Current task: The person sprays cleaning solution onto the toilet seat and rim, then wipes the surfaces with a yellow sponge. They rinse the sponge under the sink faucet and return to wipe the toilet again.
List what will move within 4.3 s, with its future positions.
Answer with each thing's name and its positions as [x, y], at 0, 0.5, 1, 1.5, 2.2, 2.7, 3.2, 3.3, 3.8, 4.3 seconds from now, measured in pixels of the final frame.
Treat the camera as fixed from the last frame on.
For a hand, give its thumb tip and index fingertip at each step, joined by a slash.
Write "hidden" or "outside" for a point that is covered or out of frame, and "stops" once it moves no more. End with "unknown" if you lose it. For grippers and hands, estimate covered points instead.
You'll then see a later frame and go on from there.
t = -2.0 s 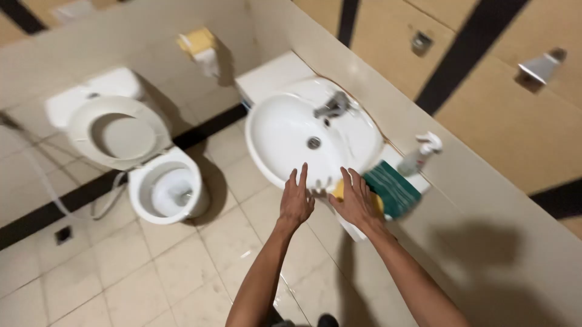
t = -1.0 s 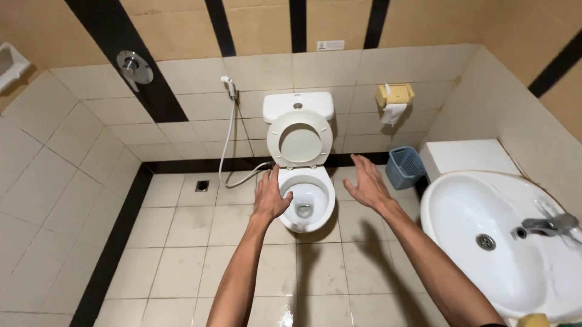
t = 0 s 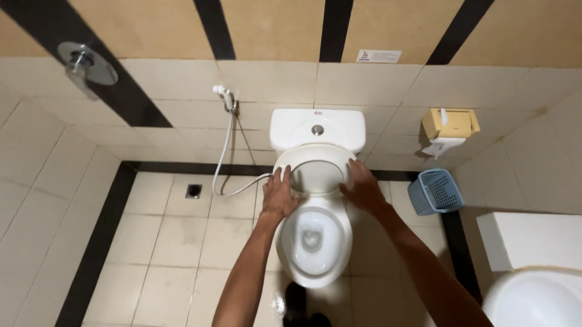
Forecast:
white toilet seat ring: [316, 172] [316, 172] [321, 167] [321, 165] [322, 168] [321, 174] [323, 181] [324, 183] [325, 187] [324, 195]
left hand: [299, 198]/[286, 166] [315, 180]/[307, 150] [313, 175]/[305, 145] [312, 175]/[306, 145] [307, 172]/[307, 150] [306, 178]/[307, 158] [304, 195]/[310, 170] [303, 198]/[310, 173] [305, 206]/[309, 179] [299, 214]/[309, 187]
right hand: [340, 186]/[352, 160] [329, 178]/[342, 150] [327, 176]/[338, 145] [326, 177]/[338, 146] [328, 178]/[339, 150] [331, 184]/[341, 158] [343, 190]/[343, 171] [345, 192]/[343, 174] [344, 194]/[343, 179] [342, 202]/[342, 187]

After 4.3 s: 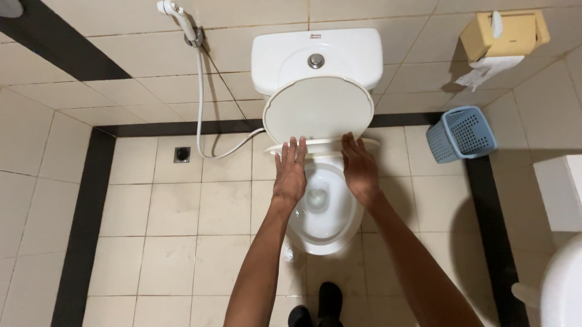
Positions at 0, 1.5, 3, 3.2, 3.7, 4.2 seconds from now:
white toilet seat ring: [322, 148] [327, 198] [326, 213] [339, 231] stops
left hand: [291, 175]/[301, 140] [306, 242]/[312, 231] [319, 259]/[312, 245] [322, 272]/[315, 254] outside unknown
right hand: [344, 155]/[344, 136] [353, 241]/[347, 229] [343, 263]/[348, 241] [355, 274]/[363, 248] outside unknown

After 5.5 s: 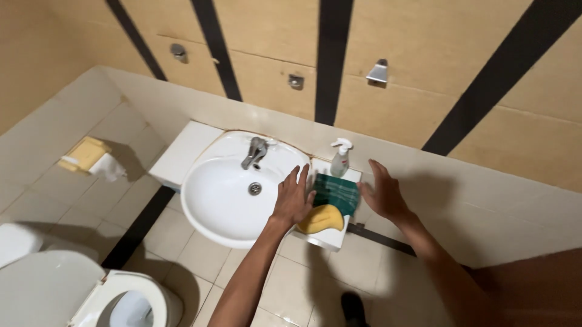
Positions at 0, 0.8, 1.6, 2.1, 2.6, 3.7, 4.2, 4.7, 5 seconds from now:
spray bottle with white trigger: [340, 160] [347, 149] [349, 153] [345, 159] [344, 159] [342, 159] [342, 160] [343, 160] [346, 157]
left hand: [313, 193]/[305, 165] [350, 167]/[333, 139] [347, 157]/[342, 139] [342, 161]/[337, 145] [344, 162]/[337, 145] [349, 162]/[336, 144] [346, 164]/[334, 147] [344, 162]/[334, 146] [348, 163]/[337, 143]
right hand: [360, 185]/[372, 162] [353, 148]/[353, 138] [348, 153]/[348, 148] [343, 157]/[344, 154] [343, 159]/[344, 156] [340, 161]/[341, 157] [340, 162]/[341, 154] [341, 159]/[341, 152] [345, 159]/[345, 154]

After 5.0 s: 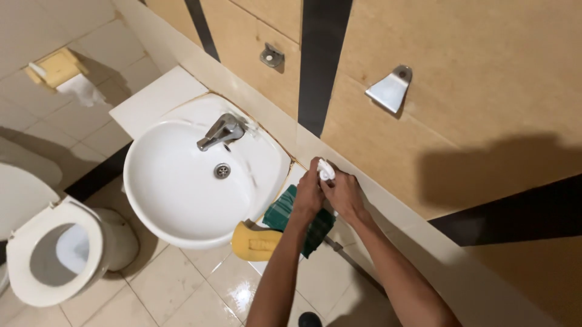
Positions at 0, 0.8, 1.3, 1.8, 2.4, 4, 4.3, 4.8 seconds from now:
spray bottle with white trigger: [325, 178] [231, 190] [2, 260] outside outside outside outside outside
left hand: [325, 186]/[319, 157] [243, 191]/[193, 139] [33, 248]/outside outside outside outside outside outside
right hand: [322, 181]/[326, 174] [207, 186]/[234, 175] outside outside outside outside outside outside

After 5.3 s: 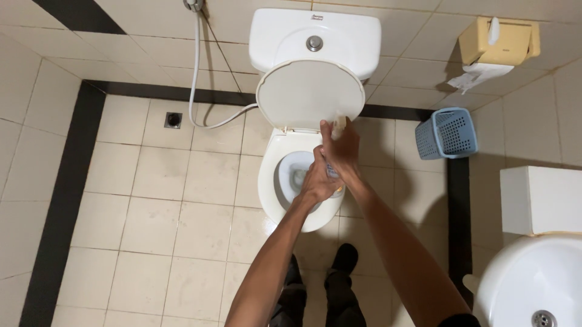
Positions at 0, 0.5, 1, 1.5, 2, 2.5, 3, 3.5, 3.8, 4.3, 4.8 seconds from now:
spray bottle with white trigger: [336, 156] [347, 162] [318, 159] [289, 165] [289, 172] [309, 171] [323, 172] [334, 175] [340, 179] [340, 182] [318, 178]
left hand: [344, 181]/[326, 147] [355, 186]/[334, 153] [334, 181]/[310, 154] [308, 187]/[283, 160] [306, 192]/[282, 162] [325, 193]/[301, 161] [337, 198]/[315, 164] [347, 202]/[323, 167] [351, 206]/[328, 171] [350, 212]/[330, 174] [332, 203]/[310, 171]
right hand: [322, 122]/[330, 126] [339, 127]/[342, 136] [300, 129]/[308, 129] [267, 137]/[276, 141] [268, 142]/[276, 151] [291, 137]/[298, 145] [306, 140]/[317, 147] [318, 143]/[326, 154] [327, 147]/[337, 151] [328, 149]/[334, 156] [304, 150]/[311, 158]

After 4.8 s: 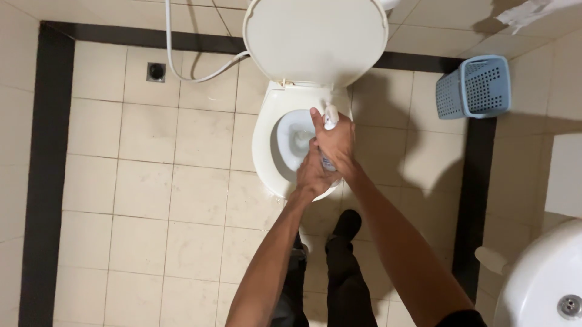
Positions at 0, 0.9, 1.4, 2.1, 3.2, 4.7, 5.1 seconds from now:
spray bottle with white trigger: [329, 147] [291, 153] [302, 152] [338, 148] [329, 160] [352, 197] [371, 202]
left hand: [344, 176]/[320, 139] [310, 179]/[283, 147] [320, 180]/[294, 147] [349, 177]/[325, 143] [343, 182]/[318, 158] [367, 217]/[341, 192] [385, 224]/[359, 199]
right hand: [313, 113]/[322, 123] [262, 124]/[278, 132] [278, 121]/[289, 129] [322, 114]/[330, 126] [309, 135]/[317, 135] [333, 168]/[343, 178] [352, 179]/[360, 179]

